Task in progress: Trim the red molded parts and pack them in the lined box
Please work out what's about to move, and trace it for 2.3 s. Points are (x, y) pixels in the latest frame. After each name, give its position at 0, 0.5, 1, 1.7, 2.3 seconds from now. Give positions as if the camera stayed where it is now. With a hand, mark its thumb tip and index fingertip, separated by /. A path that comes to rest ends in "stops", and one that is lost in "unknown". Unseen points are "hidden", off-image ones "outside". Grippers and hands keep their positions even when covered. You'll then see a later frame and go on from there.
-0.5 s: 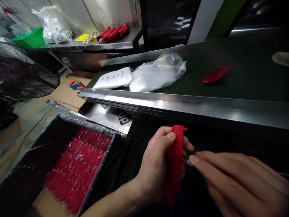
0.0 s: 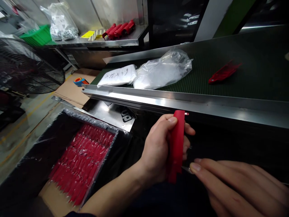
red molded plastic shell: (177, 146) (176, 142) (182, 163) (177, 162) (180, 161)
cream-handled trimming knife: hidden (220, 173) (239, 126) (242, 144) (210, 139)
left hand: (175, 116)/(184, 125) (173, 113)/(187, 125) (218, 163)/(195, 151) (202, 148)/(188, 145) (199, 150)/(198, 151)

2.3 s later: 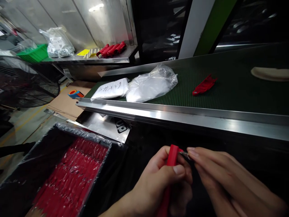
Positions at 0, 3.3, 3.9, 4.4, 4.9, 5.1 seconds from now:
red molded plastic shell: (169, 178) (183, 87) stops
red molded plastic shell: (205, 86) (198, 138) (180, 174) (180, 173) (181, 175) (181, 175)
cream-handled trimming knife: (189, 156) hidden (201, 141) (198, 142) stops
left hand: (182, 167)/(183, 167) (208, 109)/(204, 111) (179, 147)/(188, 150) (179, 146)/(186, 149) (180, 148)/(186, 151) (180, 150)/(186, 153)
right hand: (203, 171)/(189, 159) outside/(281, 143) (215, 153)/(201, 142) (213, 152)/(199, 142) (213, 153)/(199, 143) (212, 156)/(199, 144)

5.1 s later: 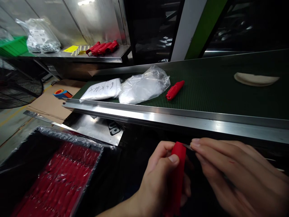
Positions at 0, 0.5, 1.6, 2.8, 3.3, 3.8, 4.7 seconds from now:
red molded plastic shell: (175, 180) (174, 177) (170, 159) hidden hidden (194, 179) (189, 189)
cream-handled trimming knife: (191, 148) (187, 158) (181, 186) hidden hidden (226, 161) (219, 146)
left hand: (174, 155)/(180, 157) (172, 148)/(178, 150) (169, 133)/(174, 138) unknown
right hand: (205, 159)/(192, 148) (200, 170)/(187, 158) (203, 202)/(181, 190) unknown

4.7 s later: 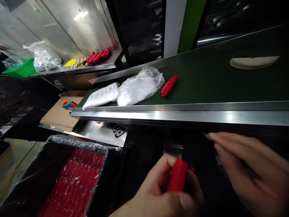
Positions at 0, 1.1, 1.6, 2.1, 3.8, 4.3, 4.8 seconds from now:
red molded plastic shell: (178, 181) (164, 193) (160, 199) (159, 203) (138, 142) (128, 149) (116, 154)
cream-handled trimming knife: (210, 137) (224, 160) (226, 156) (218, 161) hidden (201, 94) (201, 94)
small clear plastic bag: hidden hidden hidden hidden hidden (136, 91) (130, 96)
left hand: (191, 197)/(182, 173) (164, 163)/(186, 172) (161, 165)/(183, 180) (164, 172)/(194, 197) (129, 124)/(141, 119) (128, 147)/(135, 146) (122, 149)/(125, 146)
right hand: (216, 157)/(207, 144) (207, 174)/(194, 162) (207, 176)/(189, 168) (206, 164)/(200, 153) unknown

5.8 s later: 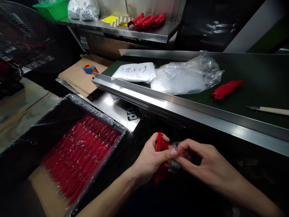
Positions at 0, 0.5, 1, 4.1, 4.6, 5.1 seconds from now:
red molded plastic shell: (161, 158) (197, 149) hidden hidden (54, 195) hidden
small clear plastic bag: (174, 157) (194, 164) (184, 154) hidden (54, 195) hidden
left hand: (180, 152)/(167, 142) (185, 154)/(185, 129) (175, 137)/(171, 138) unknown
right hand: (177, 155)/(178, 157) (191, 154)/(188, 145) unknown

